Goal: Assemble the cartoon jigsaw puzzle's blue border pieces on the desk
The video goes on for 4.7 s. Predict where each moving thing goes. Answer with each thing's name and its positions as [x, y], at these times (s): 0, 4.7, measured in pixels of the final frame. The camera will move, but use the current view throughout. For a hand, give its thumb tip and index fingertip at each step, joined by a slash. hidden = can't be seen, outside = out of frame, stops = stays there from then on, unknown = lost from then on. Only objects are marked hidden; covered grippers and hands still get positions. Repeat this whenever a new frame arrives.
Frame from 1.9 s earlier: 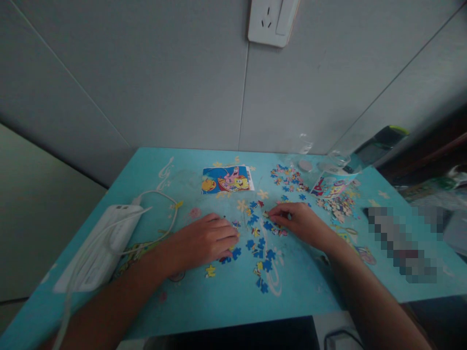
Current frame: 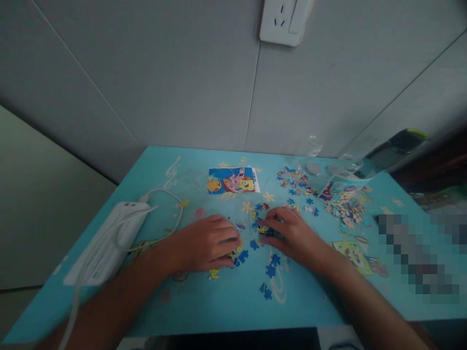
left hand: [234, 264]/[239, 250] outside
right hand: [267, 239]/[259, 225] [256, 314]/outside

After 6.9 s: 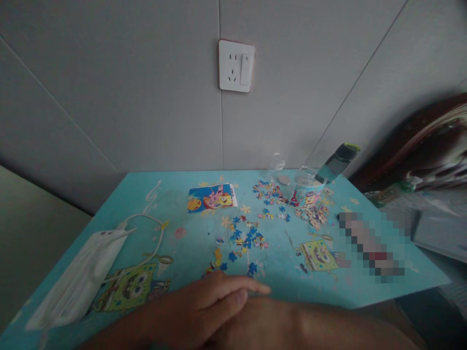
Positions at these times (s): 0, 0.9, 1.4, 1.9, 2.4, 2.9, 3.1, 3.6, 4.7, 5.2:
blue jigsaw piece: [233, 257] [233, 257] [233, 257] [233, 257] [233, 257] [233, 257] [233, 257] [233, 257] [223, 268] [224, 271]
left hand: [238, 290]/[263, 285] [205, 255]/[207, 262] [203, 258]/[197, 269] [193, 239]/[184, 255] [198, 251]/[188, 265] [205, 256]/[192, 265] stops

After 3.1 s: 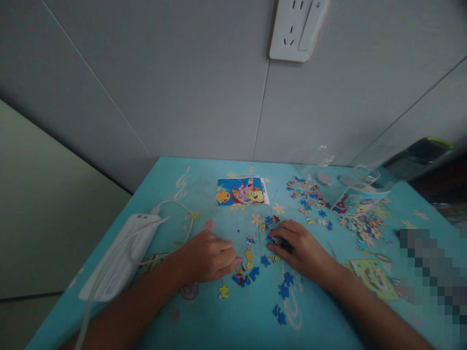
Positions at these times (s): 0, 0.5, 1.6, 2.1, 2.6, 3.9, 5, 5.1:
blue jigsaw piece: [254, 272] [254, 272] [255, 273] [256, 276] [298, 211] [268, 221] [260, 224] [261, 222]
left hand: [239, 258]/[224, 263] [239, 257]/[225, 264] [238, 258]/[224, 264] [238, 258]/[225, 264] [237, 259]/[225, 265] [239, 263]/[226, 267] [238, 238]/[230, 245] [238, 237]/[230, 244]
right hand: [272, 248]/[269, 238] [293, 228]/[286, 223] [260, 279]/[259, 273] [262, 281]/[261, 279] [302, 215]/[297, 212] [271, 224]/[267, 217] [265, 224]/[260, 225] [266, 219]/[260, 222]

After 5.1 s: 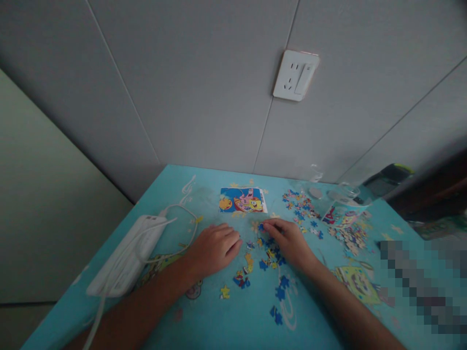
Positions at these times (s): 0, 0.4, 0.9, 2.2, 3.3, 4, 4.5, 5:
blue jigsaw piece: [261, 227] [245, 224] [245, 223] [241, 230] stops
left hand: [239, 241]/[232, 249] [235, 237]/[230, 242] [239, 239]/[246, 228] [231, 239]/[242, 234] [231, 239]/[244, 232] [231, 240]/[244, 234] [232, 241]/[244, 237] [233, 242]/[244, 238]
right hand: [265, 225]/[260, 229] [249, 222]/[247, 226] [278, 220]/[275, 221] [284, 240]/[283, 242] [287, 248]/[279, 244] [285, 267]/[281, 261] [283, 269]/[277, 260] [284, 263]/[277, 262]

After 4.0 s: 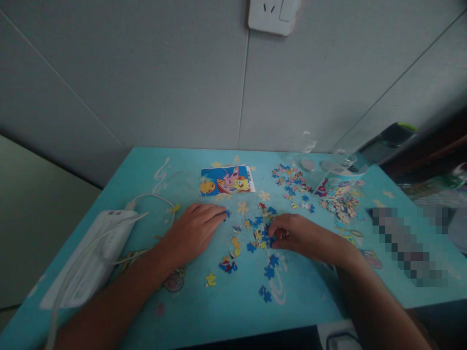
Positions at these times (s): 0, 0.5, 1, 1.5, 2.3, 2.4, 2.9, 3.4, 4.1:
blue jigsaw piece: hidden hidden hidden hidden [267, 225] [267, 226] [258, 219] [240, 208] [236, 215]
right hand: [274, 246]/[270, 240] [272, 248]/[266, 240] [272, 243]/[265, 243] [278, 246]/[268, 246] [271, 229]/[267, 224] [271, 229]/[268, 225] [262, 218]/[258, 220] [245, 207]/[236, 209] [240, 218]/[238, 216]

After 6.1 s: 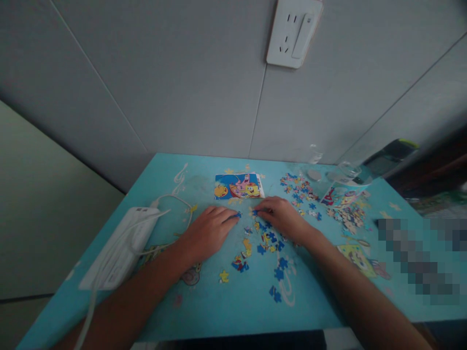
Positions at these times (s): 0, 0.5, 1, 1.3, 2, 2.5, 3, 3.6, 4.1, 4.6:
blue-green jigsaw piece: hidden hidden hidden hidden [266, 231] [267, 230] [256, 268] [260, 270] stops
right hand: [259, 213]/[254, 211] [277, 222]/[268, 222] [274, 227]/[265, 225] [276, 223]/[269, 222] [268, 233]/[266, 230] [272, 230]/[271, 231] [264, 267]/[261, 269] [297, 206]/[292, 206] [287, 221]/[286, 221] [284, 247]/[280, 243]

